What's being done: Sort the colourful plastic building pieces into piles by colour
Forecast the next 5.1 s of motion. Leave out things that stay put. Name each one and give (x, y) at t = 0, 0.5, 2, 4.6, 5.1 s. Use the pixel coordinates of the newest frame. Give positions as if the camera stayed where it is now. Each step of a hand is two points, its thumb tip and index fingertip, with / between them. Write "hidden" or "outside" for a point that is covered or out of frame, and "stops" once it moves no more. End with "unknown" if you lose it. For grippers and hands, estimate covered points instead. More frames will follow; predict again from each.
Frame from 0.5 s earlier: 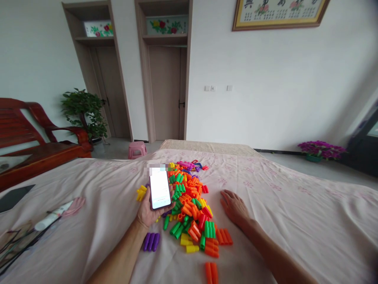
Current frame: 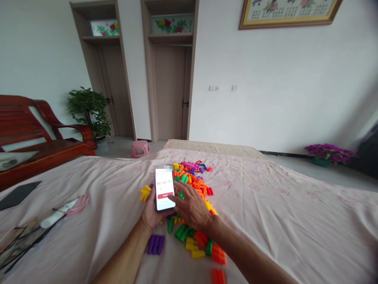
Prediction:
smartphone: (165, 188) (165, 188) (145, 194) hidden hidden
left hand: (155, 190)/(169, 183) (155, 190)/(170, 183) (137, 193)/(151, 187) unknown
right hand: (176, 209)/(169, 197) (174, 210)/(167, 197) (225, 202)/(223, 196) stops

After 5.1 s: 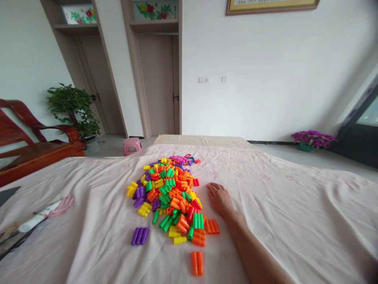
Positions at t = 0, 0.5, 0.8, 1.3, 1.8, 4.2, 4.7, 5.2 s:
black-framed glasses: hidden hidden hidden hidden hidden (181, 178) (154, 172) (117, 163)
heap of colourful building pieces: (169, 196) (169, 196) (168, 192) (162, 184) (162, 189) (164, 194) stops
right hand: (210, 191)/(208, 186) (210, 191)/(208, 187) (211, 192)/(208, 187) (209, 192)/(206, 189) (193, 182)/(191, 174) (192, 186)/(188, 184) (193, 186)/(188, 184) (199, 187)/(196, 182)

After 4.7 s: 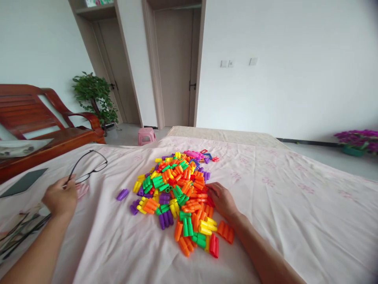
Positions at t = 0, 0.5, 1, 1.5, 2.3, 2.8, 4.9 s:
black-framed glasses: (169, 188) (113, 176) (113, 176) (113, 176) hidden hidden hidden
heap of colourful building pieces: (176, 193) (176, 193) (172, 190) (170, 184) (200, 184) stops
purple building piece: hidden (207, 177) (207, 177) (214, 181) (224, 181) (270, 186) (283, 187)
purple building piece: hidden hidden hidden hidden (210, 185) (210, 183) (281, 183)
right hand: (211, 191)/(204, 187) (218, 193)/(213, 185) (218, 187)/(210, 172) (218, 186)/(215, 178) (226, 180)/(224, 177) (278, 185)/(278, 181) (224, 191)/(218, 185)

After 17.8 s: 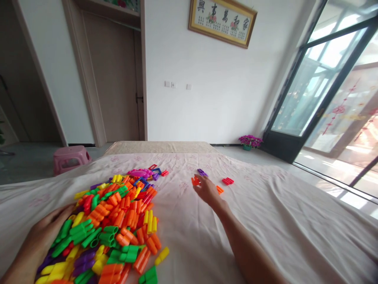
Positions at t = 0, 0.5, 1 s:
orange building piece: (196, 181) (205, 187) (205, 187)
right hand: (197, 187)/(195, 176) (217, 188)/(210, 180) (162, 211)/(149, 205)

